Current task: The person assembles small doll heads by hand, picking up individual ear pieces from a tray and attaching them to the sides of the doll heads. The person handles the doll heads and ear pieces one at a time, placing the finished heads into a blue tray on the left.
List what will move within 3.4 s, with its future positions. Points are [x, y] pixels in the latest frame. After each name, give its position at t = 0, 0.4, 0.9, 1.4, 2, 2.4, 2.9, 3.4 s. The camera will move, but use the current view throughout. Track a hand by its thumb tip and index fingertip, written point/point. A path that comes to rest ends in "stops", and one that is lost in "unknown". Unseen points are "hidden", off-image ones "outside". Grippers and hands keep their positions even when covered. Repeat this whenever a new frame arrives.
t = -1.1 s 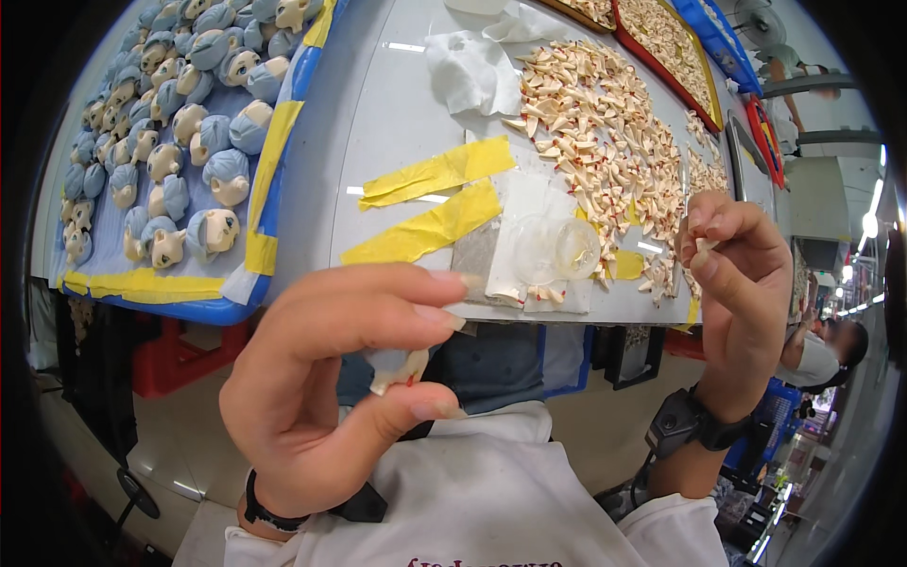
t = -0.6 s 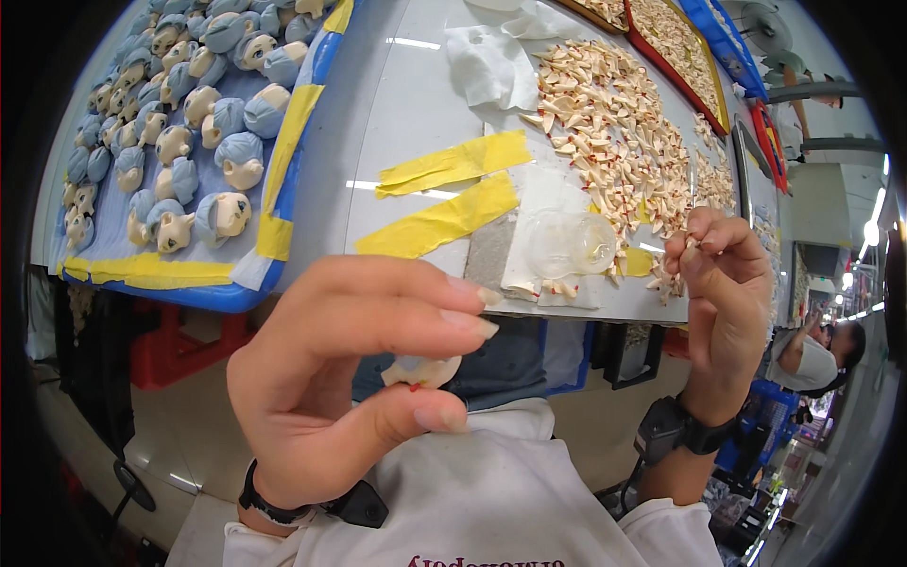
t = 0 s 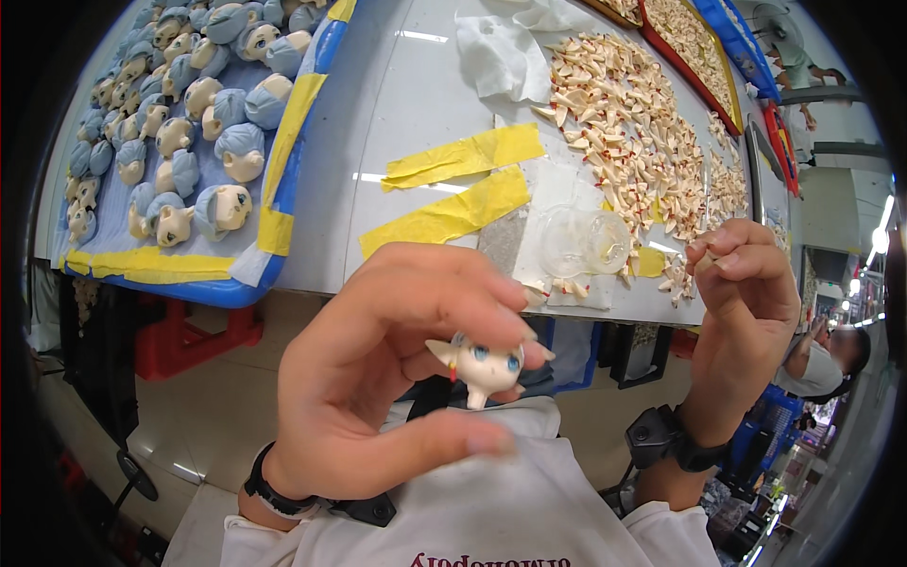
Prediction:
doll head with blue hair: [489, 363] [525, 369] [512, 362] [502, 381] [499, 357] [531, 382] [533, 384] hidden
small cream doll ear piece: [711, 257] [599, 356] [608, 380] [693, 261] [612, 256] [590, 390] [567, 382] hidden
left hand: [529, 468]/[489, 320] [557, 447]/[537, 318] [537, 415]/[525, 315] [532, 454]/[515, 342] [536, 428]/[507, 300] [566, 491]/[524, 320] [558, 438]/[530, 338] [151, 198]/[111, 110]
right hand: [704, 271]/[724, 270] [616, 371]/[645, 386] [601, 379]/[622, 391] [695, 263]/[711, 250] [633, 264]/[645, 258] [591, 393]/[627, 375] [564, 424]/[611, 353] [776, 288]/[776, 268]

